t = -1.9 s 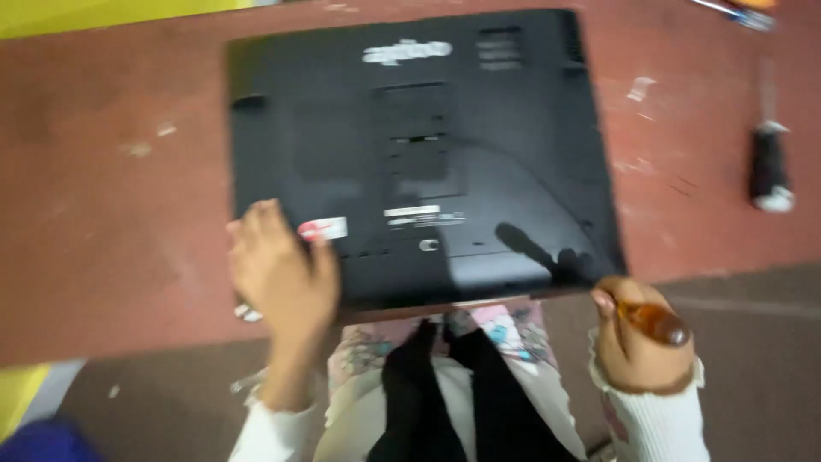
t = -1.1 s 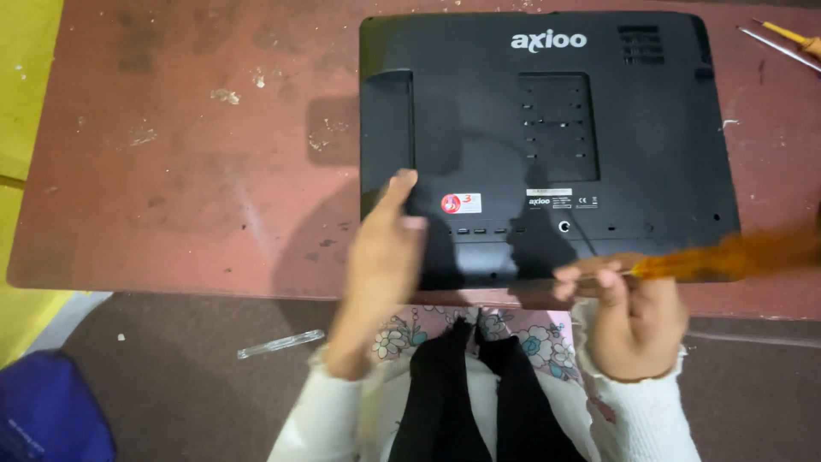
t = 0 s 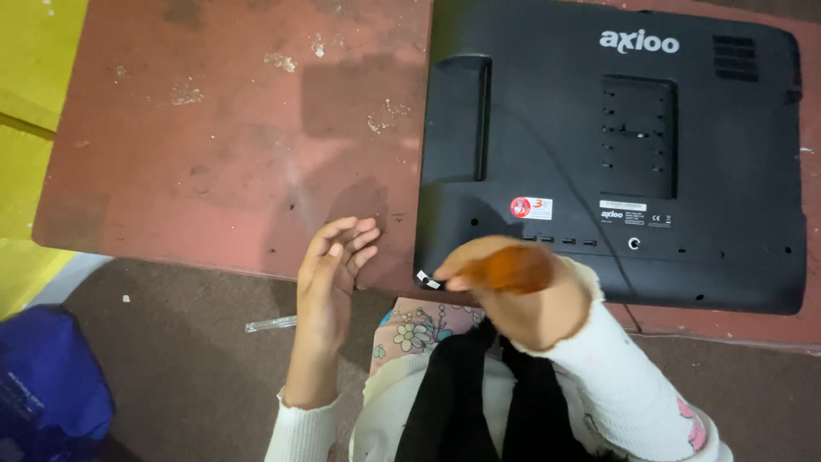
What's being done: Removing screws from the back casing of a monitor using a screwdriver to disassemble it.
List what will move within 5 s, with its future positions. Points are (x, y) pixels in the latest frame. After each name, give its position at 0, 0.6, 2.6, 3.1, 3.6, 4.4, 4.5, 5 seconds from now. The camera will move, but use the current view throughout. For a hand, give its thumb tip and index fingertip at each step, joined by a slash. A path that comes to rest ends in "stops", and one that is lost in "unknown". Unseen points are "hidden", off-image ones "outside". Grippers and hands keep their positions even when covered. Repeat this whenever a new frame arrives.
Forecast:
amber-handled long screwdriver: (481, 272) (788, 206) (810, 213) stops
left hand: (336, 244)/(352, 217) (399, 242)/(405, 217) (782, 402)/outside (591, 134)/(611, 52) (498, 89)/(463, 34) (499, 79)/(480, 34) (502, 78)/(481, 35) (490, 135)/(467, 77)
right hand: (465, 285)/(448, 287) (805, 220)/(801, 229) (613, 76)/(640, 57) (635, 85)/(690, 29) (538, 197)/(572, 106) (611, 121)/(666, 66) (620, 99)/(669, 60) (676, 154)/(712, 108)

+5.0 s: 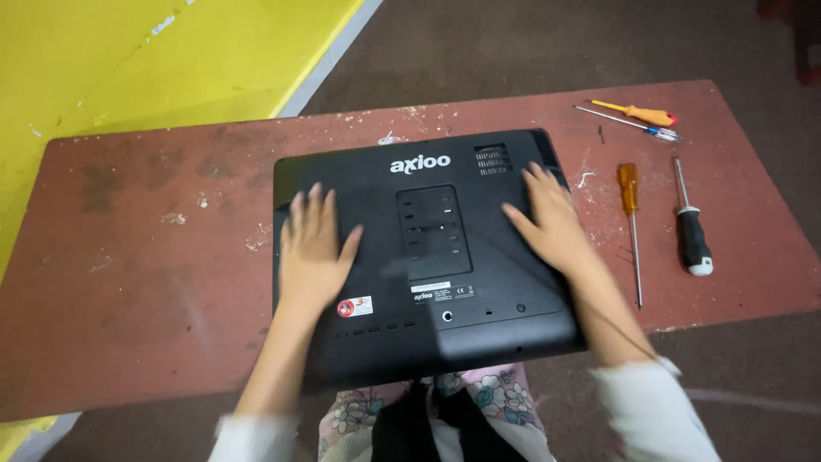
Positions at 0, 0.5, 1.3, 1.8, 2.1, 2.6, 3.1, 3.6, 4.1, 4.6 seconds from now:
black Axioo monitor: (430, 246) (430, 251) (459, 199) (433, 171) (430, 205) (428, 228) stops
left hand: (357, 234)/(329, 196) (319, 404)/(313, 340) (121, 186)/(45, 153) (250, 150)/(252, 175) (274, 179)/(267, 202) (316, 203)/(276, 172) (417, 175)/(391, 124) (420, 178)/(403, 139) (423, 174)/(404, 136) (357, 158)/(341, 121)
right hand: (508, 212)/(524, 172) (584, 355)/(586, 289) outside (620, 119)/(615, 128) (587, 145)/(593, 165) (555, 169)/(570, 153) (429, 158)/(450, 118) (425, 166)/(437, 147) (428, 160)/(448, 127) (487, 235)/(503, 186)

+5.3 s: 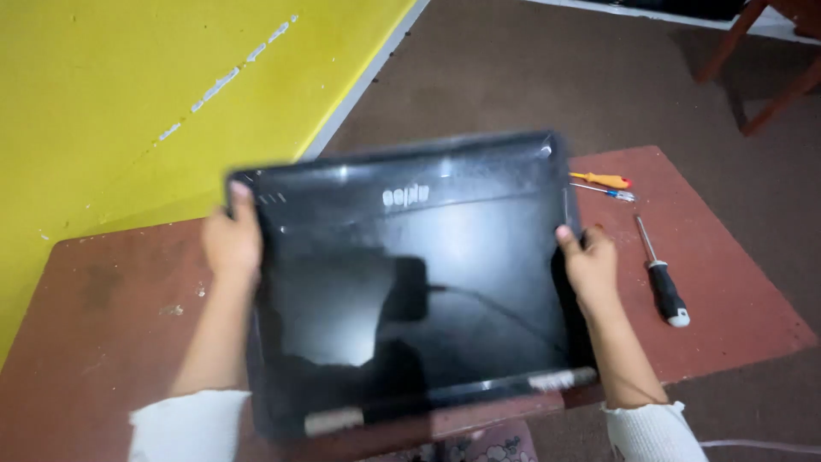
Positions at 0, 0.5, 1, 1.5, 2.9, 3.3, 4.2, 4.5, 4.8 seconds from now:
black Axioo monitor: (413, 282) (402, 262) (433, 329) (414, 324) (409, 306) stops
amber-handled long screwdriver: (612, 291) (612, 291) (612, 291) (612, 291) (612, 291) (622, 285) (366, 429) (350, 430) (311, 454)
left hand: (239, 190)/(238, 212) (23, 314)/(117, 265) unknown
right hand: (562, 234)/(571, 235) (596, 260)/(601, 241) (590, 314)/(576, 291) (567, 315)/(555, 279) (614, 275)/(635, 271) (624, 302)/(624, 310) (329, 447)/(328, 451) (335, 442)/(324, 446) outside/(301, 458)

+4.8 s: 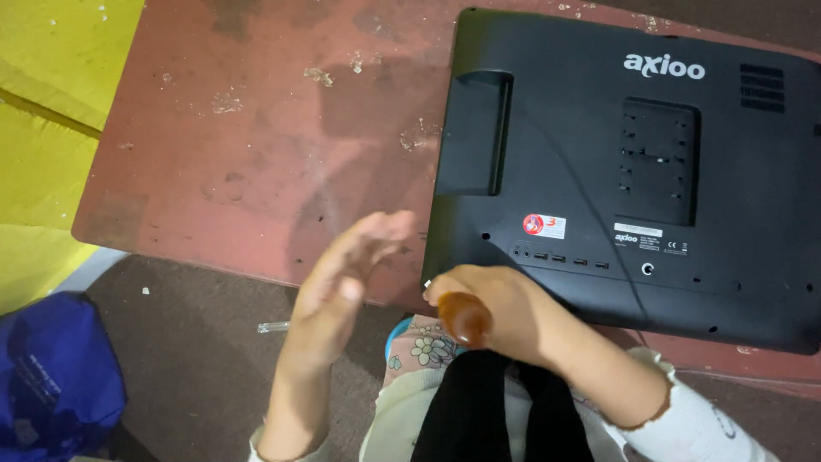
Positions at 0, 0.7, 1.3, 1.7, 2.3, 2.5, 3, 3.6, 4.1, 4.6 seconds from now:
amber-handled long screwdriver: (453, 308) (462, 319) (408, 362) (456, 311) (469, 303) (452, 304) (442, 300) (465, 260) (503, 273) (552, 309)
left hand: (353, 289)/(381, 214) (442, 344)/(462, 293) (481, 325)/(462, 302) (453, 318)/(458, 301) (453, 307)/(463, 297) (448, 295)/(446, 291) (439, 298)/(455, 293) (424, 306)/(411, 265) (429, 321)/(422, 282) (432, 326)/(421, 289)
right hand: (441, 316)/(431, 306) (444, 328)/(449, 329) (424, 320)/(420, 299) (444, 316)/(438, 302) (452, 302)/(449, 294) (433, 313)/(448, 312) (439, 300)/(439, 312) (433, 285)/(431, 287) (456, 293)/(444, 291) (462, 300)/(455, 299)

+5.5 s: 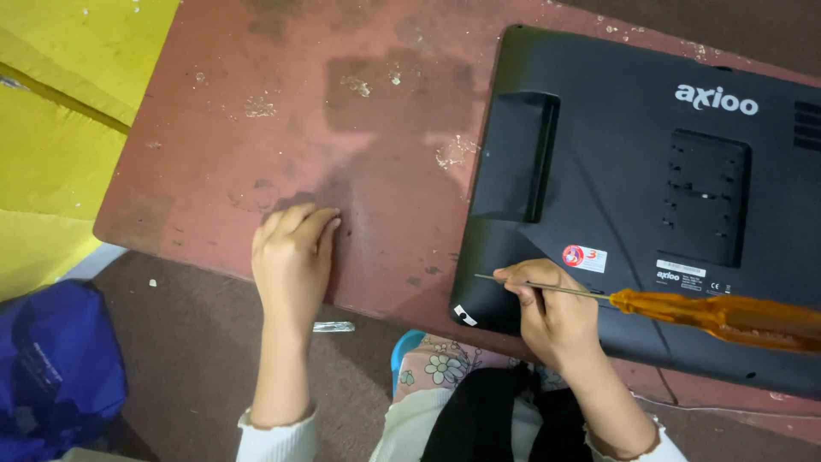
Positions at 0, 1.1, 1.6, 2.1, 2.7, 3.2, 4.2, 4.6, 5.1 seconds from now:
black Axioo monitor: (680, 212) (680, 212) (680, 212) (680, 212) (680, 212) (680, 212) (662, 206) (667, 212) (676, 209)
amber-handled long screwdriver: (629, 302) (625, 301) (623, 303) (623, 304) (616, 305) (654, 280) (546, 304) (553, 315) (565, 146)
left hand: (336, 220)/(337, 218) (346, 217)/(356, 198) (358, 217)/(359, 209) (364, 216)/(369, 209) (399, 238)/(397, 221) (380, 251)/(374, 242) (317, 263)/(314, 256) (309, 256)/(316, 250) (305, 273)/(307, 270)
right hand: (512, 277)/(508, 280) (510, 277)/(516, 277) (509, 280)/(513, 277) (510, 281)/(511, 278) (505, 278)/(508, 277) (522, 243)/(515, 249) (507, 245)/(495, 254) (503, 261)/(495, 252) (508, 165)/(493, 180)

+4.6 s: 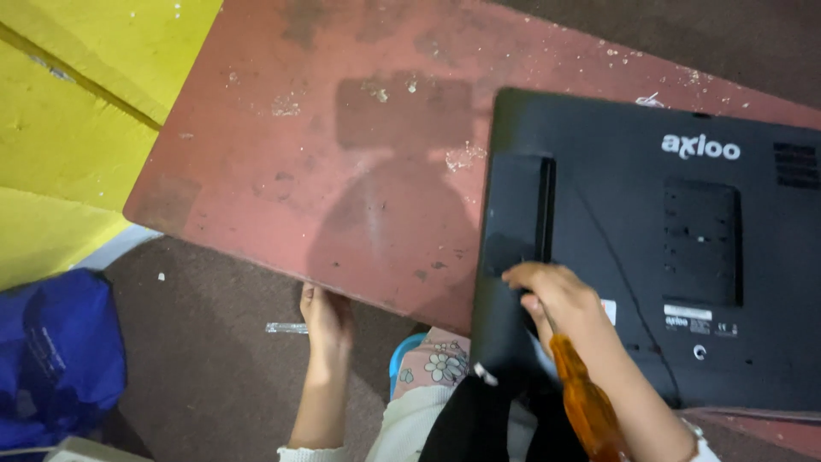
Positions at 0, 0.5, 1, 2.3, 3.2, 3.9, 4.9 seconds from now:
black Axioo monitor: (682, 254) (694, 253) (696, 264) stops
amber-handled long screwdriver: (564, 353) (585, 185) (565, 206) (562, 189) (511, 216) (516, 216) (549, 191)
left hand: (318, 269)/(324, 263) (312, 286)/(314, 282) (359, 250)/(322, 234) (359, 249)/(342, 242) (564, 209)/(542, 195) (540, 225)/(514, 211) (521, 222)/(534, 210)
right hand: (516, 295)/(507, 283) (527, 199)/(510, 213) (504, 199)/(494, 207) (501, 212)/(505, 222) (519, 242)/(499, 225) (503, 227)/(512, 231) (508, 229)/(515, 238)

